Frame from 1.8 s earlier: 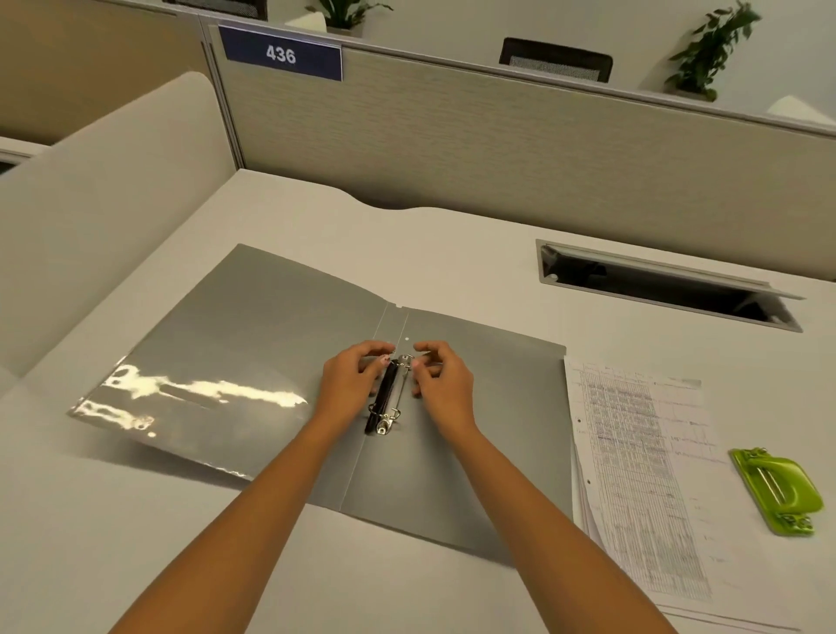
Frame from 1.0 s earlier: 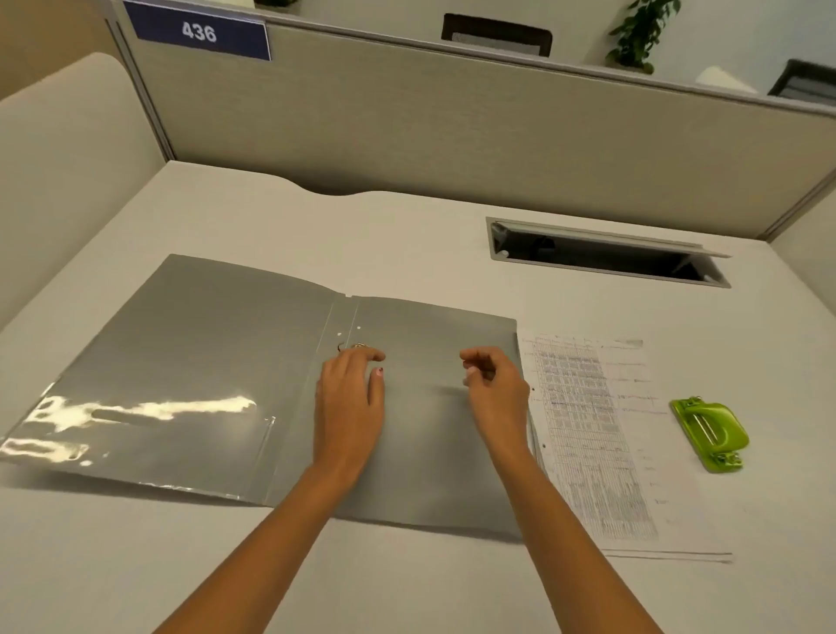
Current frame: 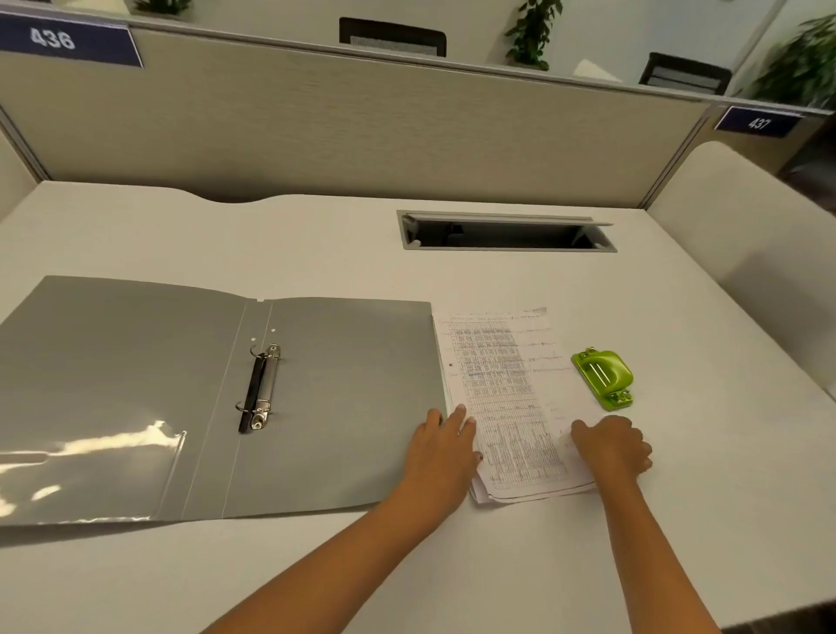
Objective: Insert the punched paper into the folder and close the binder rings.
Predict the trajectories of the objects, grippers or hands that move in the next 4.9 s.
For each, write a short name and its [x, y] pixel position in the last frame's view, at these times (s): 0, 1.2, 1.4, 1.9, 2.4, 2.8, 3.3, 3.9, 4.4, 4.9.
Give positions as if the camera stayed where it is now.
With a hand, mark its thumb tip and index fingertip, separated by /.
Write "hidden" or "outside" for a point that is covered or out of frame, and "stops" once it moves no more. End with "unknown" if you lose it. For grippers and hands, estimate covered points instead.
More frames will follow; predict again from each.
stack of punched printed papers: [512, 399] [483, 327] [483, 291] [465, 313] [370, 351] [342, 374] [347, 377] [346, 380] [347, 387] [357, 392]
left hand: [482, 468]/[471, 429] [423, 337]/[418, 326] [395, 310]/[404, 294] [386, 322]/[394, 304] [199, 324]/[234, 330] [245, 338]/[258, 349] [271, 348]/[268, 352] [270, 345]/[270, 348] [279, 343]/[275, 353] [279, 358]/[277, 351]
right hand: [580, 426]/[610, 434] [545, 362]/[560, 347] [523, 361]/[547, 345] [510, 368]/[514, 348] [432, 368]/[424, 372] [408, 372]/[401, 370] [409, 369]/[404, 368] [395, 362]/[395, 352] [398, 377]/[395, 368] [408, 383]/[407, 375]

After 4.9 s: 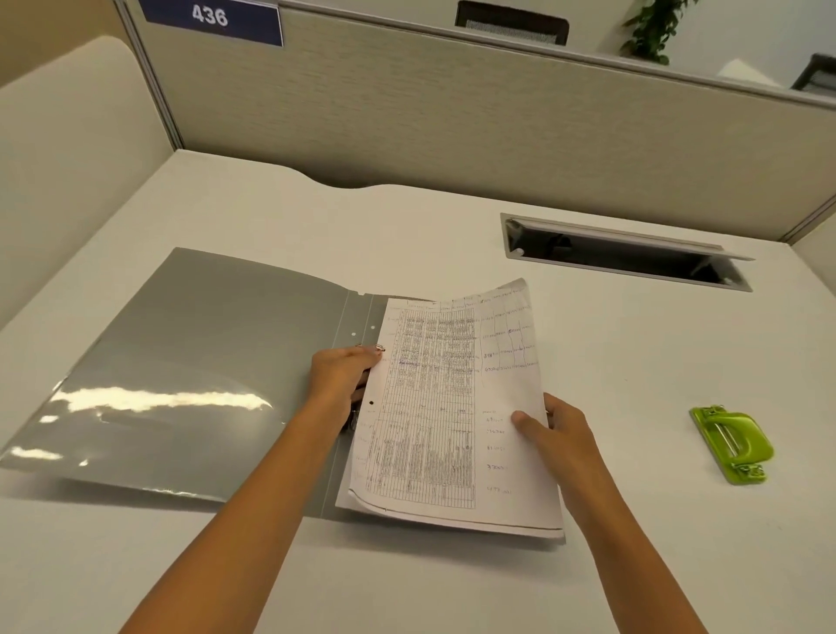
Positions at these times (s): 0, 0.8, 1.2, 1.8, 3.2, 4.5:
left hand: [380, 359]/[379, 352] [338, 384]/[335, 390] [379, 403]/[365, 413] [371, 415]/[369, 410] [381, 409]/[333, 391] [385, 401]/[317, 372]
right hand: [514, 413]/[511, 402] [510, 439]/[520, 416] [503, 438]/[512, 424] [502, 447]/[503, 433] [535, 430]/[544, 398] [478, 413]/[512, 379]

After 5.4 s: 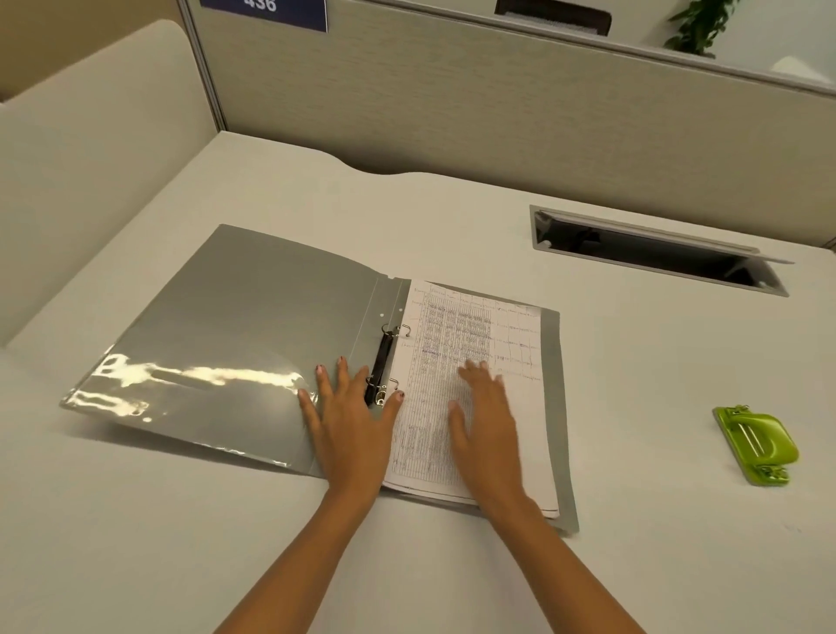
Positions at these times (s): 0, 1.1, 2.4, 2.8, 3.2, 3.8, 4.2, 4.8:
left hand: [397, 386]/[360, 359] [407, 376]/[349, 343] [386, 355]/[371, 344] [386, 361]/[387, 372] [396, 352]/[391, 339] [385, 352]/[390, 328] [408, 353]/[411, 328] [403, 418]/[397, 320]
right hand: [455, 399]/[460, 365] [400, 414]/[419, 374] [406, 415]/[418, 375] [408, 415]/[418, 378] [407, 415]/[418, 377] [409, 415]/[418, 377] [403, 416]/[421, 374] [403, 410]/[419, 369]

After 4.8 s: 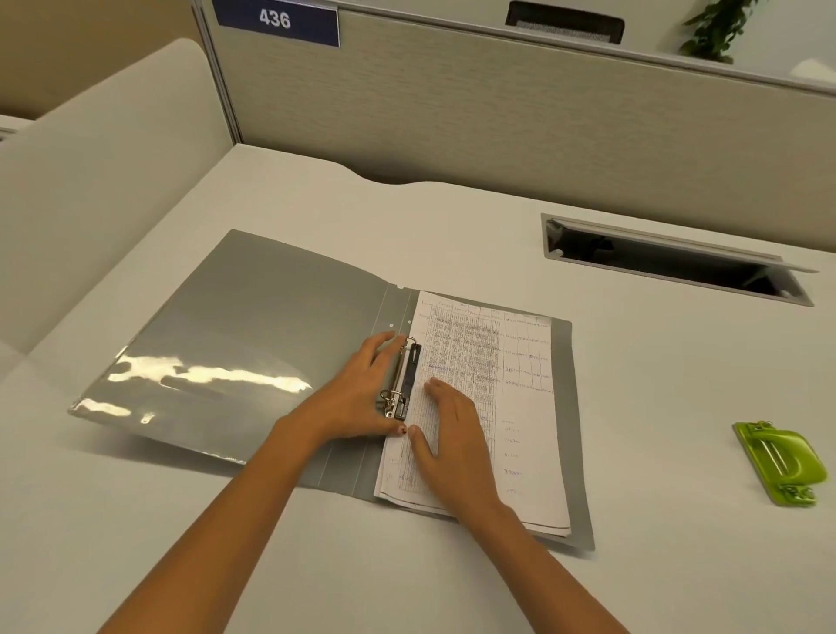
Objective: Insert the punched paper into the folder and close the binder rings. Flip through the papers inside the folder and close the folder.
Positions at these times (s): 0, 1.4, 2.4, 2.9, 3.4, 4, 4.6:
stack of punched printed papers: [479, 405] [479, 405] [479, 405] [487, 402] [465, 396] [428, 394] [421, 396]
left hand: [412, 429]/[406, 331] [421, 409]/[413, 337] [428, 416]/[400, 370] [417, 362]/[409, 342] [400, 275]/[412, 296] [321, 315]/[335, 320] [304, 335]/[314, 334]
right hand: [411, 422]/[428, 380] [427, 406]/[426, 379] [551, 465]/[566, 476] [583, 447]/[586, 454] [402, 365]/[408, 365] [451, 386]/[449, 391] [528, 460]/[574, 457]

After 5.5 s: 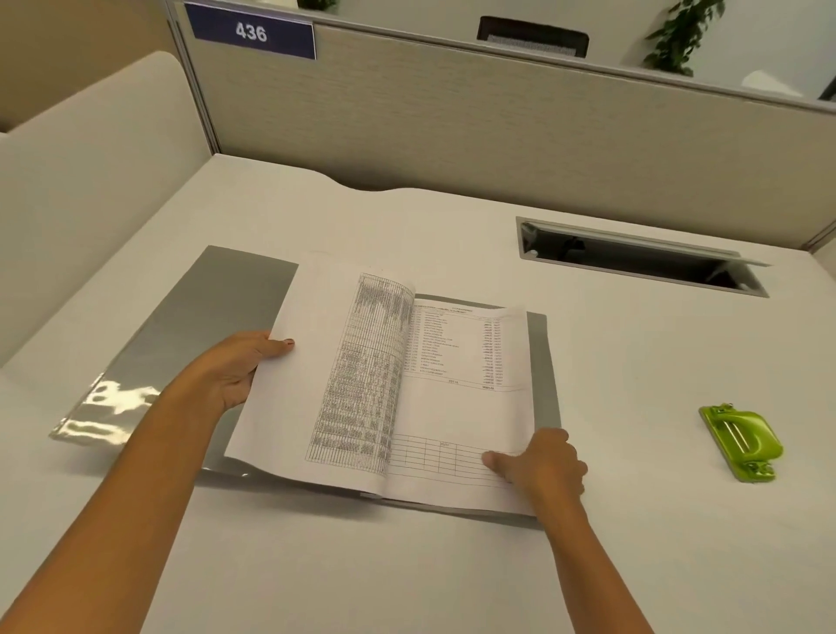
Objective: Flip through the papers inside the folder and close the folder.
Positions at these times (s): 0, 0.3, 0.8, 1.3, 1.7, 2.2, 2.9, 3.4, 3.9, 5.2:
stack of punched printed papers: [405, 392] [405, 393] [404, 393] [402, 391] [409, 392] [411, 390] [398, 391] [394, 390] [394, 391] [338, 356]
left hand: [294, 346]/[305, 347] [290, 345]/[300, 345] [288, 350]/[300, 350] [284, 330]/[272, 314] [308, 331]/[317, 321] [342, 321]/[336, 320] [282, 329]/[274, 336] [274, 333]/[261, 339] [282, 329]/[270, 337] [341, 278]/[322, 314]
right hand: [480, 454]/[540, 446] [533, 435]/[536, 447] [540, 435]/[541, 440] [548, 388]/[555, 399] [450, 360]/[458, 354] [321, 357]/[316, 351] [516, 436]/[531, 427] [498, 433]/[521, 436] [479, 434]/[537, 427] [313, 351]/[310, 338]

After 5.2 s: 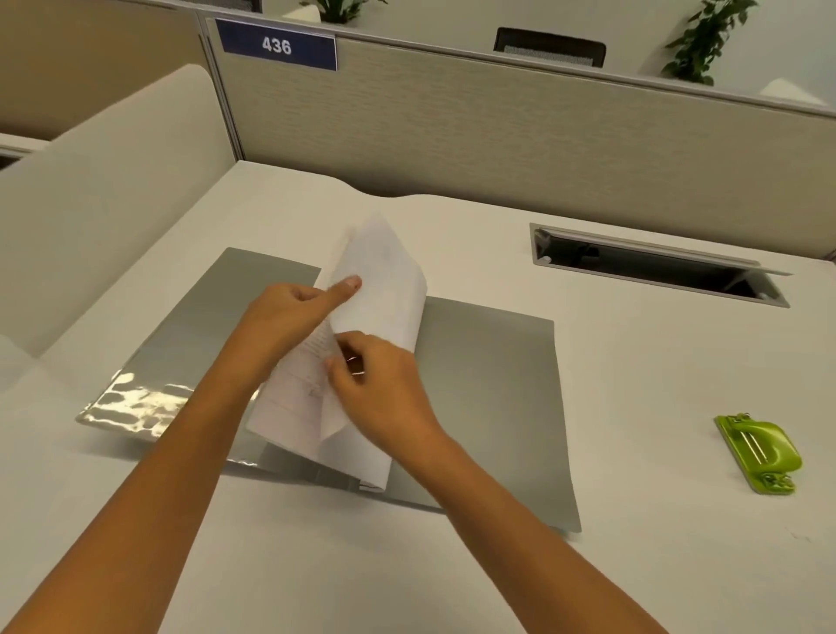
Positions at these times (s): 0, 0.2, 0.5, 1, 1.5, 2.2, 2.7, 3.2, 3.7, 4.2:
gray ring binder folder: [358, 386] [358, 386] [358, 386] [358, 386] [358, 386] [358, 386] [358, 386] [358, 386] [356, 402] [389, 391]
stack of punched printed papers: [353, 353] [340, 357] [331, 364] [324, 370] [425, 364] [468, 407] stops
left hand: [357, 278]/[338, 312] [330, 313]/[322, 323] [308, 319]/[292, 333] [290, 330]/[271, 332] [440, 314]/[430, 291] [447, 370]/[433, 334] [410, 401]/[392, 358] [308, 440]/[247, 407] [219, 470]/[246, 439] [270, 413]/[301, 414]
right hand: [329, 347]/[327, 335] [352, 357]/[346, 343] [425, 407]/[448, 373] [430, 418]/[454, 383] [472, 390]/[457, 383] [519, 395]/[515, 395] [544, 415]/[554, 395] [393, 416]/[419, 361] [372, 450]/[408, 386] [412, 433]/[415, 385]

